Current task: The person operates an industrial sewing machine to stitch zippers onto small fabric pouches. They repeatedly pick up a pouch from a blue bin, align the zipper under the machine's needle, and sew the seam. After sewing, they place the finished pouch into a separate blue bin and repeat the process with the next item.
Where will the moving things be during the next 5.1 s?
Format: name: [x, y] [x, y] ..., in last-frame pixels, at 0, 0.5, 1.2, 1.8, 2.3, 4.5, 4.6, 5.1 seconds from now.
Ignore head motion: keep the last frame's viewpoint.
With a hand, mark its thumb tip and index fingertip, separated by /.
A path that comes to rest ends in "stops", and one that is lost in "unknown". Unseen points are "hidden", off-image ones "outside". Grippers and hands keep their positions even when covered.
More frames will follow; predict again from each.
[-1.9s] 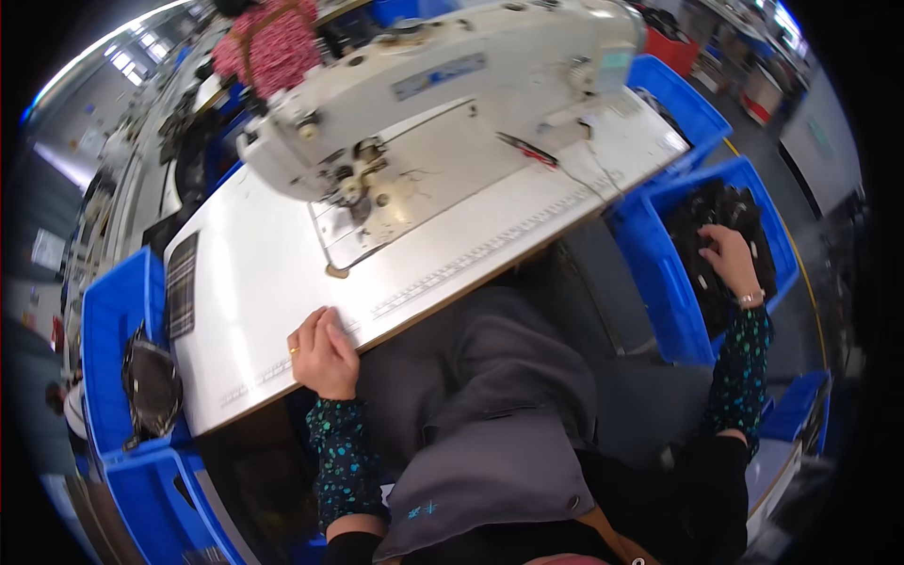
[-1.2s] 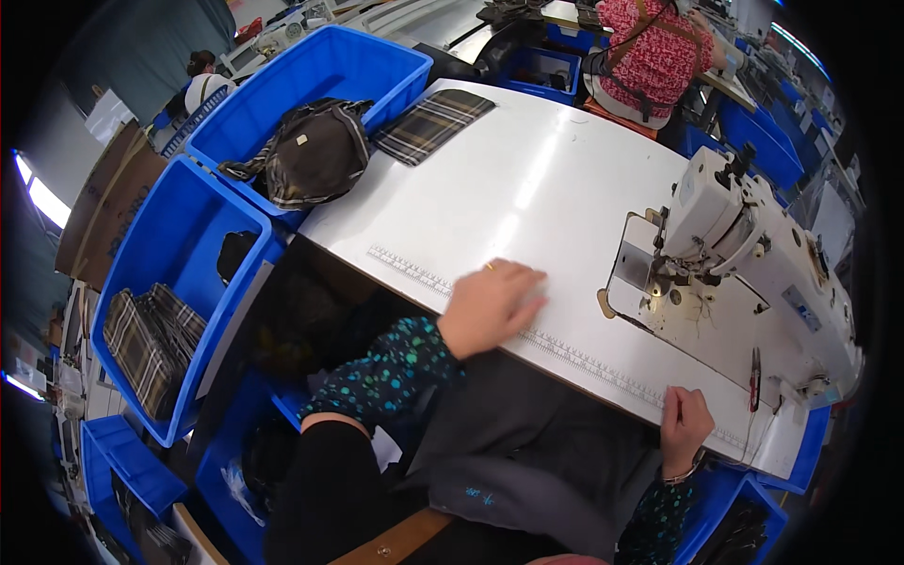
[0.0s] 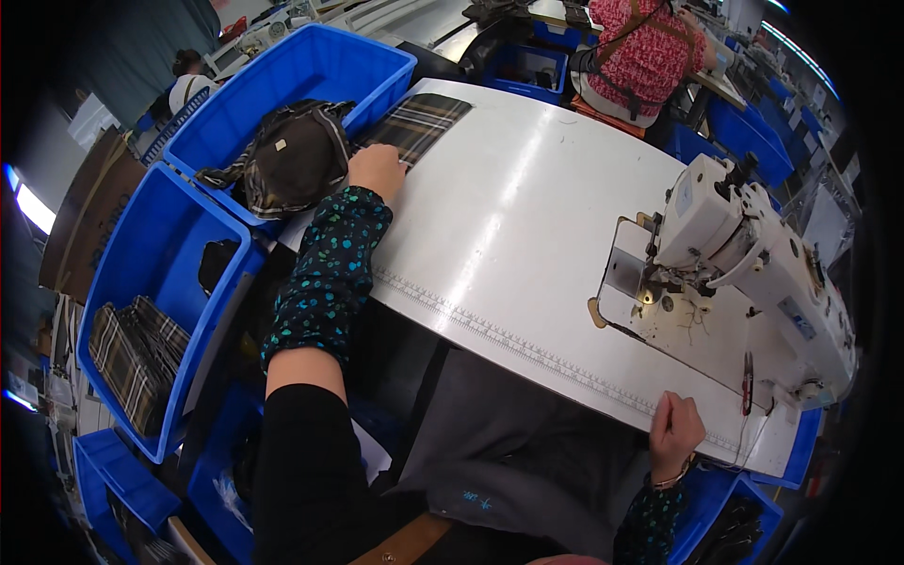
plaid fabric panel: [411, 130] [412, 127] [425, 144] [532, 304] [544, 292] [599, 290] [599, 290] [584, 291]
dark zippered pouch piece with label: [295, 160] [295, 160] [295, 160] [295, 160] [294, 162] [562, 373] [552, 313] [577, 276]
left hand: [402, 165]/[393, 165] [389, 154]/[383, 155] [421, 128]/[410, 131] [448, 222]/[458, 204] [367, 162]/[343, 147] [404, 357]/[417, 327] [396, 288]/[412, 263] [593, 258]/[588, 231]
right hand: [667, 397]/[668, 396] [666, 396]/[667, 396] [668, 395]/[669, 395] [524, 392]/[549, 350] [574, 368]/[585, 336] [641, 460]/[660, 442] [616, 409]/[630, 399] [607, 348]/[611, 334]

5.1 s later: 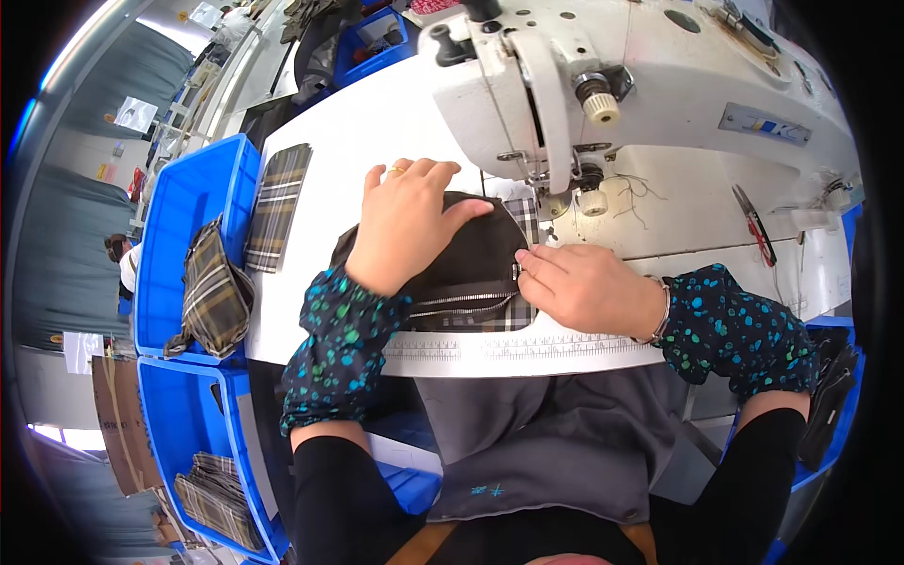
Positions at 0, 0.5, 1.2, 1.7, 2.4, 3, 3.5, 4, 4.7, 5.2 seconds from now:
plaid fabric panel: [452, 268] [464, 264] [460, 273] [467, 271] [463, 270] [465, 263] [463, 254] [458, 245] [455, 254] [451, 240]
dark zippered pouch piece with label: [435, 258] [458, 247] [443, 253] [453, 243] [449, 242] [451, 233] [449, 221] [451, 221] [451, 230] [447, 217]
left hand: [471, 207]/[448, 184] [491, 210]/[490, 202] [517, 216]/[509, 202] [513, 209]/[507, 195] [510, 205]/[501, 191] [532, 201]/[511, 184] [501, 185]/[498, 175] [515, 282]/[527, 243] [517, 286]/[539, 254] [532, 255]/[537, 227]
right hand: [541, 293]/[535, 277] [540, 299]/[539, 289] [550, 285]/[545, 272] [546, 288]/[542, 269] [547, 293]/[542, 269] [556, 279]/[549, 258] [558, 265]/[545, 240] [566, 298]/[562, 275] [561, 307]/[554, 280] [561, 292]/[556, 268]

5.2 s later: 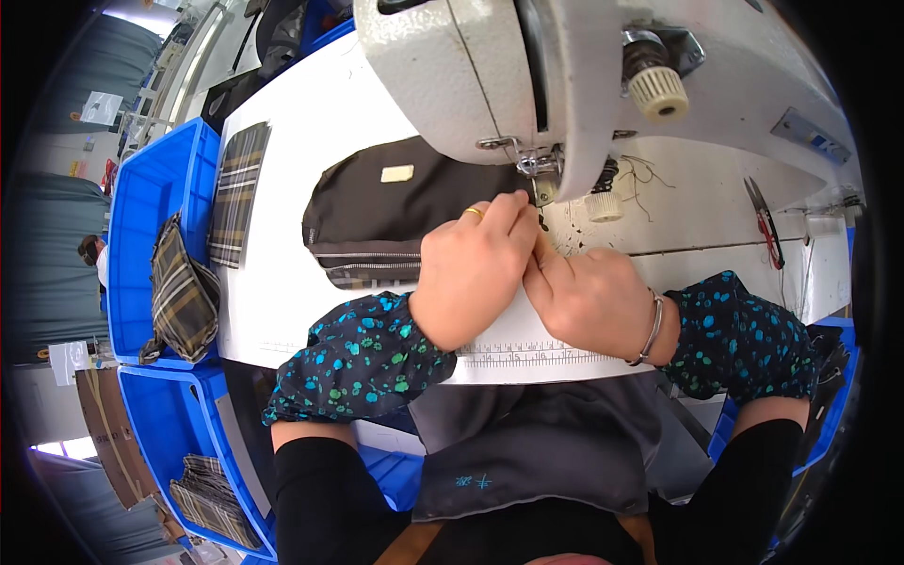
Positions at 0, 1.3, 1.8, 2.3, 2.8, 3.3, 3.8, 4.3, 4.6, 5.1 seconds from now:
plaid fabric panel: [421, 233] [419, 212] [400, 207] [416, 208] [423, 235] [430, 263] [438, 291] [454, 280] [479, 280] [475, 278]
dark zippered pouch piece with label: [414, 209] [410, 192] [391, 189] [408, 195] [409, 218] [417, 240] [424, 258] [433, 268] [448, 286] [450, 281]
left hand: [517, 243]/[523, 212] [515, 209]/[525, 188] [486, 239]/[519, 211] [492, 239]/[520, 211] [508, 227]/[514, 202] [504, 226]/[509, 193] [512, 246]/[518, 198] [491, 209]/[473, 203] [493, 231]/[472, 223] [498, 238]/[517, 221]
right hand: [549, 285]/[544, 258] [544, 265]/[538, 236] [543, 278]/[533, 252] [543, 277]/[528, 248] [542, 253]/[545, 243] [542, 256]/[545, 249] [546, 255]/[552, 246] [554, 246]/[561, 241] [554, 240]/[545, 222] [546, 311]/[560, 298]

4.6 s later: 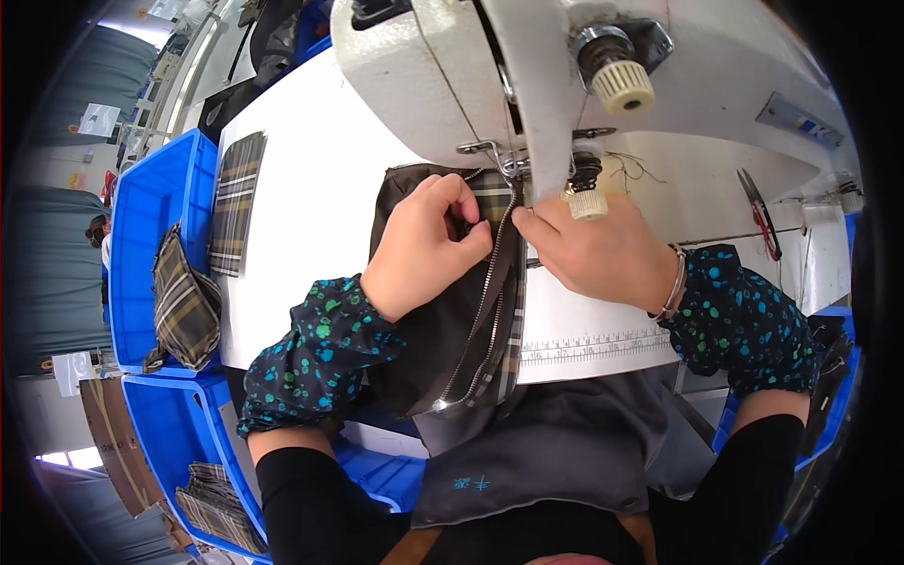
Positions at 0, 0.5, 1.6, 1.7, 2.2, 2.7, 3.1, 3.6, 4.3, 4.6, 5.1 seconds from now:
plaid fabric panel: [473, 282] [469, 281] [478, 270] [480, 267] [465, 252] [462, 247] [458, 246] [464, 246] [464, 245] [460, 212] [454, 198]
dark zippered pouch piece with label: [442, 290] [444, 285] [444, 275] [443, 273] [429, 266] [432, 260] [432, 255] [436, 259] [437, 259] [433, 230] [430, 212]
left hand: [486, 234]/[464, 226] [491, 241]/[508, 223] [498, 239]/[505, 210] [489, 242]/[493, 217] [361, 153]/[358, 182] [480, 292]/[511, 244] [488, 296]/[513, 273] [486, 313]/[521, 277] [495, 316]/[529, 273] [493, 268]/[523, 232] [472, 254]/[489, 221]
right hand: [547, 241]/[536, 223] [541, 312]/[554, 299] [552, 287]/[551, 274] [550, 259]/[549, 245] [539, 333]/[534, 311] [533, 334]/[514, 314] [540, 347]/[551, 337] [540, 350]/[550, 329] [547, 341]/[557, 327] [545, 299]/[555, 290] [542, 275]/[543, 259]

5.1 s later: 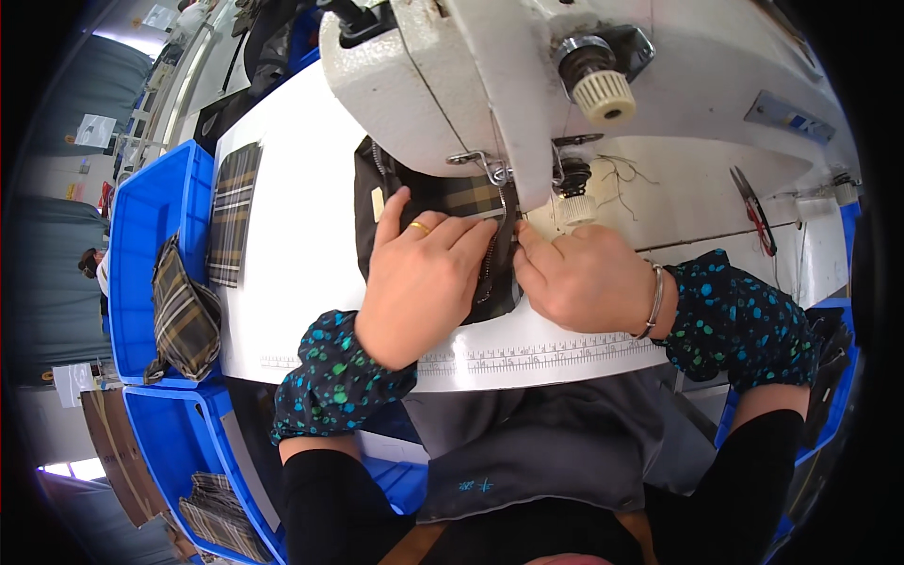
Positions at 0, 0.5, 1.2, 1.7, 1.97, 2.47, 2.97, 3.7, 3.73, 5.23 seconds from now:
plaid fabric panel: [449, 205] [446, 215] [459, 207] [459, 212] [457, 215] [460, 214] [474, 211] [479, 187] [479, 185] hidden
dark zippered pouch piece with label: [427, 219] [418, 232] [428, 218] [421, 223] [414, 226] [424, 226] [432, 222] [426, 197] [426, 194] [422, 182]
left hand: [469, 259]/[484, 226] [429, 226]/[415, 230] [504, 275]/[521, 246] [496, 259]/[505, 244] [470, 277]/[502, 248] [488, 290]/[498, 266] [492, 303]/[517, 276] [495, 261]/[518, 235] [494, 256]/[517, 230] [477, 252]/[509, 220]
right hand: [539, 278]/[539, 263] [526, 284]/[528, 280] [544, 288]/[535, 278] [542, 265]/[532, 250] [554, 279]/[545, 259] [554, 304]/[540, 276] [544, 331]/[536, 306] [538, 301]/[528, 271] [539, 297]/[528, 266] [534, 284]/[518, 257]

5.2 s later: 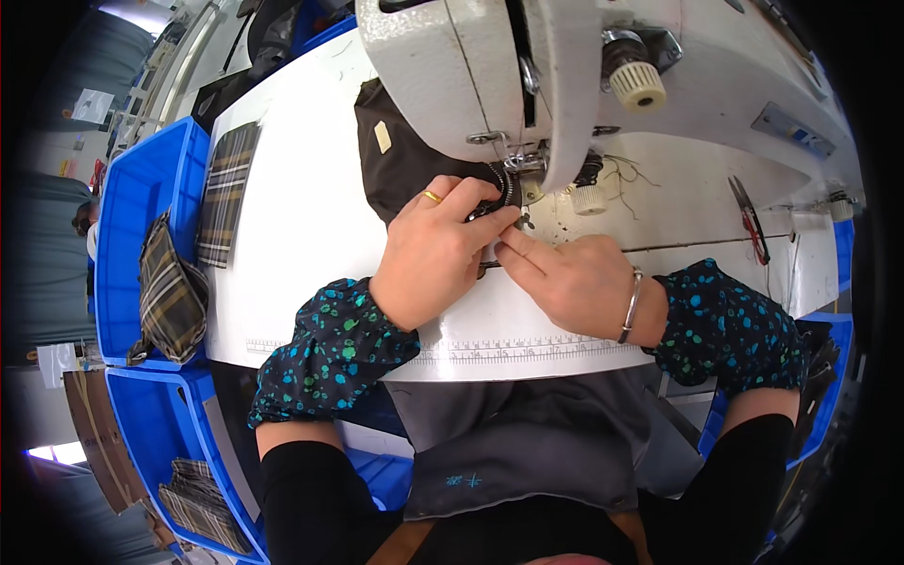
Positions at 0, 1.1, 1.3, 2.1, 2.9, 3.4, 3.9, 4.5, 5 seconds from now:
dark zippered pouch piece with label: [424, 169] [400, 207] [402, 208] [401, 220] [409, 222] [405, 223] [406, 213] stops
left hand: [474, 243]/[509, 212] [491, 237]/[502, 197] [482, 228]/[501, 193] [494, 227]/[504, 203] [481, 251]/[510, 220] [496, 252]/[517, 217] [497, 235]/[512, 198] [498, 230]/[512, 188] [471, 219]/[475, 209]
right hand: [530, 278]/[515, 250] [535, 248]/[522, 229] [526, 260]/[524, 244] [521, 283]/[503, 256] [523, 293]/[512, 262] [529, 292]/[519, 267] [528, 274]/[520, 245] [529, 265]/[521, 236] [535, 263]/[523, 237]

